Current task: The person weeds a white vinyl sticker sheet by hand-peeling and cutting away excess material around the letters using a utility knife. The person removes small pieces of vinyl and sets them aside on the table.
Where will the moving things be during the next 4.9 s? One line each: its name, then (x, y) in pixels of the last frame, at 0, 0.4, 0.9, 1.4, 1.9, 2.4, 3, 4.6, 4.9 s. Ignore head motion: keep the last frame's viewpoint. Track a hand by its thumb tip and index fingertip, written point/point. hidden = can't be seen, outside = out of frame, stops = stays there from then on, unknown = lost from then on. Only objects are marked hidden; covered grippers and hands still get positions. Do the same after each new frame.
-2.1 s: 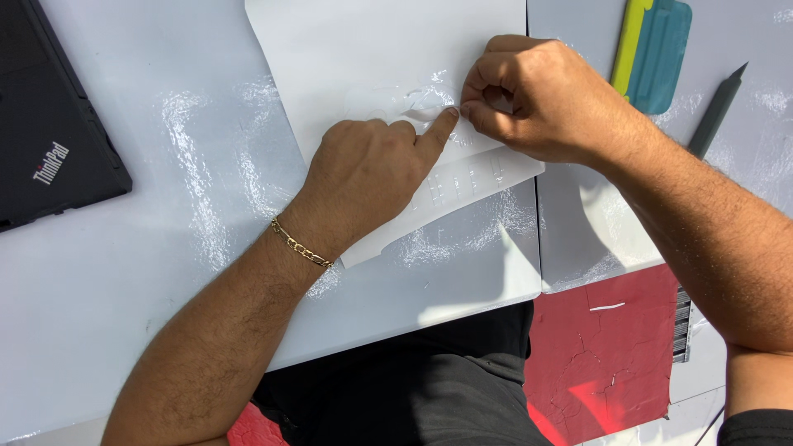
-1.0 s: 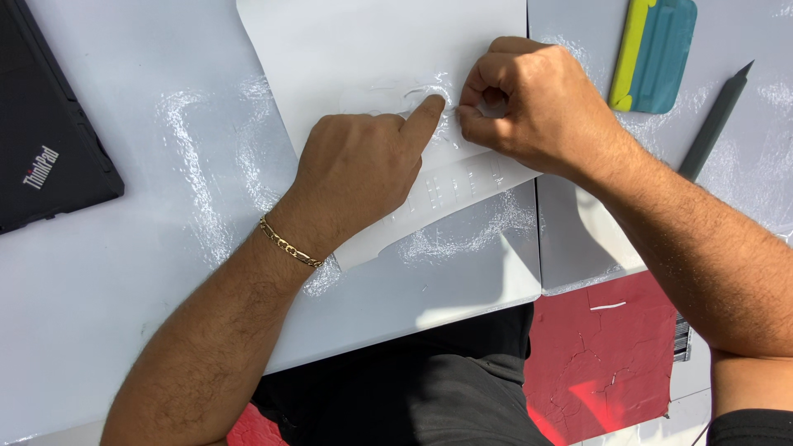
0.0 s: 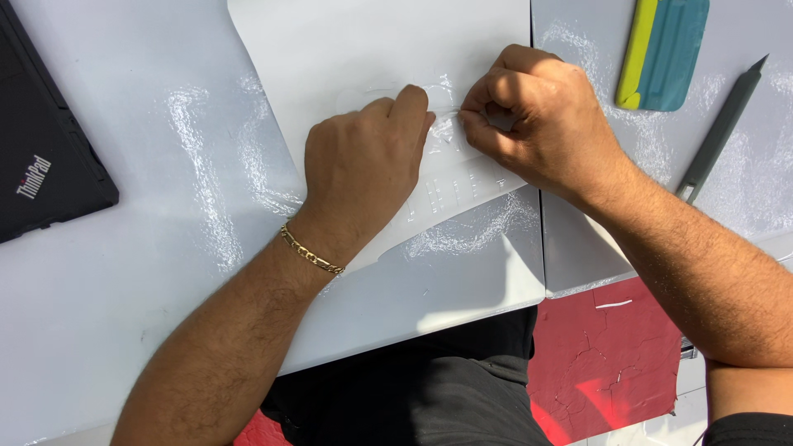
grey-green utility knife: (721, 130) (721, 130) (721, 130) (721, 130) (721, 130) (721, 130) (721, 130) (731, 141) (705, 129)
left hand: (429, 117)/(405, 131) (418, 111)/(396, 122) (425, 123)/(399, 125) (410, 134)/(404, 143) (408, 118)/(447, 111) (389, 108)/(418, 121) (400, 111)/(439, 113) (435, 132)/(432, 120) (435, 124)/(429, 118)
right hand: (472, 113)/(476, 115) (476, 110)/(480, 110) (471, 114)/(479, 115) (460, 113)/(482, 116) (465, 115)/(470, 114) (468, 121)/(469, 120) (462, 121)/(473, 121) (747, 111)/(768, 112) outside

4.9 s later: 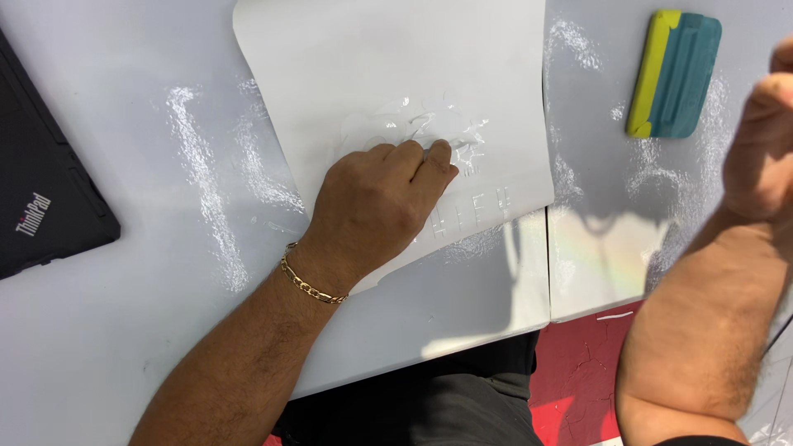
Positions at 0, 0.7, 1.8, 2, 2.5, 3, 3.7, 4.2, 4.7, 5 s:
grey-green utility knife: (717, 159) (612, 125) (608, 133) (608, 135) stops
left hand: (445, 156)/(438, 151) (447, 148)/(430, 160) (443, 148)/(433, 157) (416, 148)/(436, 152) (450, 150)/(447, 137) (447, 134)/(450, 146) (444, 134)/(442, 165) (429, 154)/(426, 184) (429, 164)/(426, 185) (439, 159)/(435, 176)
right hand: outside (509, 134)/(526, 124) (505, 134)/(525, 128) (502, 133)/(524, 128) (503, 133)/(524, 128) (505, 134)/(526, 131) stops

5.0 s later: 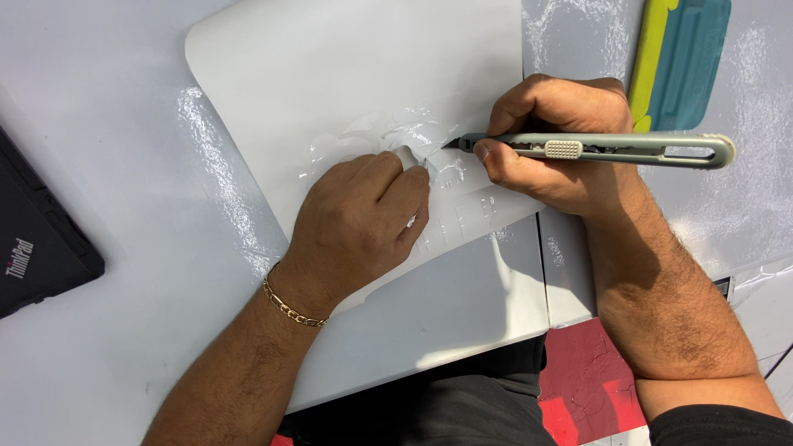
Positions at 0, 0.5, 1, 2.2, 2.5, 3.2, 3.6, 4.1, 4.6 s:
grey-green utility knife: (591, 149) (591, 155) (588, 161) (501, 179) (510, 177) (514, 174) (514, 173) (512, 168) (501, 172)
strip of excess white vinyl: (413, 159) (405, 153) (410, 153) (423, 163) (433, 163) (432, 161) (429, 165) (415, 158) (411, 165)
left hand: (409, 176)/(405, 196) (428, 175)/(426, 163) (455, 188)/(437, 151) (396, 181)/(411, 155) (407, 157)/(395, 185) (407, 162)/(413, 164) (397, 151)/(413, 127) (331, 135)/(339, 158) (364, 157)/(362, 168)
right hand: (481, 142)/(503, 141) (475, 147)/(509, 142) (475, 153)/(512, 147) (445, 154)/(468, 137) (462, 152)/(476, 134) (455, 149)/(479, 127) (451, 148)/(478, 125) (444, 147)/(479, 126) (435, 160)/(468, 131)

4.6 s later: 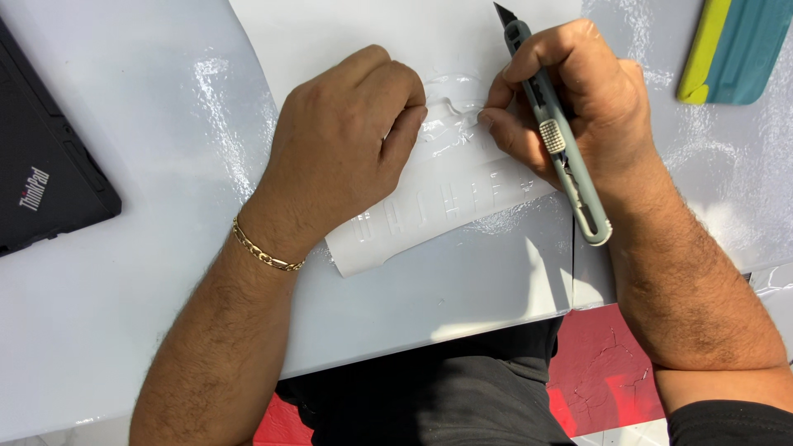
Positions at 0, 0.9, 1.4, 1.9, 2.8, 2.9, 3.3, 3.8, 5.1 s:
grey-green utility knife: (554, 128) (560, 122) (558, 127) (556, 130) (488, 131) (478, 139) (493, 154) (498, 148) (534, 171)
strip of excess white vinyl: (456, 114) (452, 110) (461, 116) (464, 115) (419, 115) (421, 113) (430, 125) (432, 127) (443, 127)
left hand: (407, 102)/(404, 114) (398, 80)/(414, 76) (417, 106)/(424, 113) (420, 111)/(431, 116) (387, 116)/(415, 106) (385, 120)/(416, 109) (388, 118)/(398, 129) (400, 106)/(422, 113) (406, 102)/(420, 106)
right hand: (480, 114)/(524, 78) (493, 101)/(534, 68) (490, 112)/(530, 76) (496, 114)/(529, 78) (432, 118)/(469, 84) (432, 114)/(456, 89) (439, 130)/(464, 113) (443, 132)/(467, 107) (477, 152)/(521, 133)

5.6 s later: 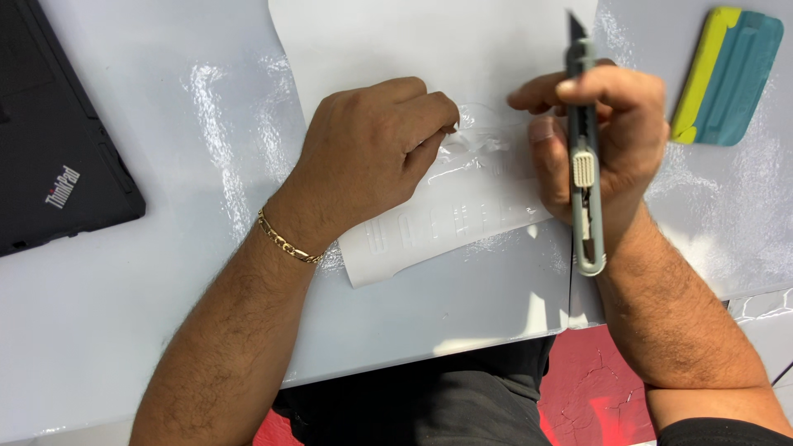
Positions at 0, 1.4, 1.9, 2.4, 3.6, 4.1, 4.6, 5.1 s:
grey-green utility knife: (584, 149) (608, 136) (611, 134) (624, 141) (576, 195) (560, 200) (528, 217) (524, 218)
strip of excess white vinyl: (461, 145) (464, 136) (468, 135) (463, 130) (461, 127) stops
left hand: (429, 126)/(436, 130) (428, 128)/(449, 129) (431, 121)/(459, 120) (429, 116)/(460, 115) (439, 104)/(456, 113) stops
right hand: (547, 119)/(568, 97) (518, 129)/(528, 116) (518, 129)/(529, 119) (527, 136)/(547, 115) (500, 153)/(525, 151) (499, 153)/(522, 154) (486, 165)/(510, 174) (484, 163)/(510, 176)

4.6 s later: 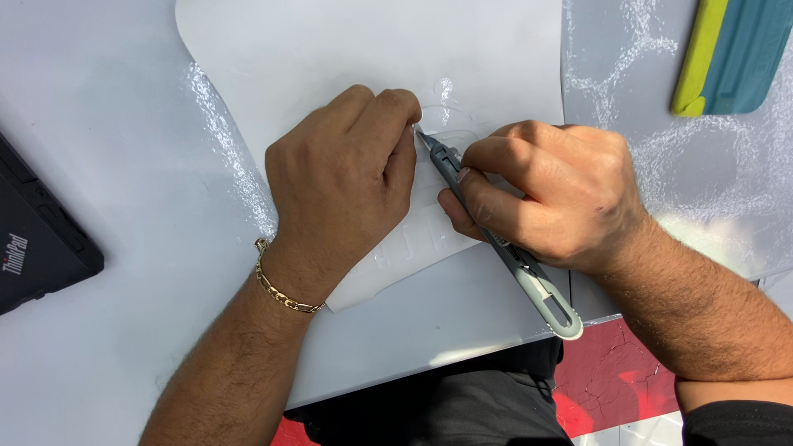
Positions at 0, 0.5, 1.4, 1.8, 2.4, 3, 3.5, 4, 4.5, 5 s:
grey-green utility knife: (499, 234) (495, 236) (602, 186) (625, 118) (611, 117) (613, 113) (613, 114) (618, 109) (608, 109) (607, 109)
strip of excess white vinyl: (418, 134) (416, 133) (426, 135) (431, 147) stops
left hand: (387, 120)/(407, 128) (386, 122)/(405, 125) (385, 116)/(413, 127) (390, 127)/(410, 135) (390, 129)/(409, 133) (390, 127)/(409, 131) (388, 122)/(416, 126) (390, 136)/(406, 137) (384, 134)/(403, 138) (379, 137)/(398, 142)
right hand: (448, 179)/(475, 187) (444, 178)/(475, 189) (485, 168)/(514, 157) (518, 144)/(544, 107) (497, 138)/(523, 108) (503, 133)/(526, 107) (502, 134)/(532, 109) (503, 131)/(531, 101) (500, 132)/(524, 101) (498, 129)/(523, 103)

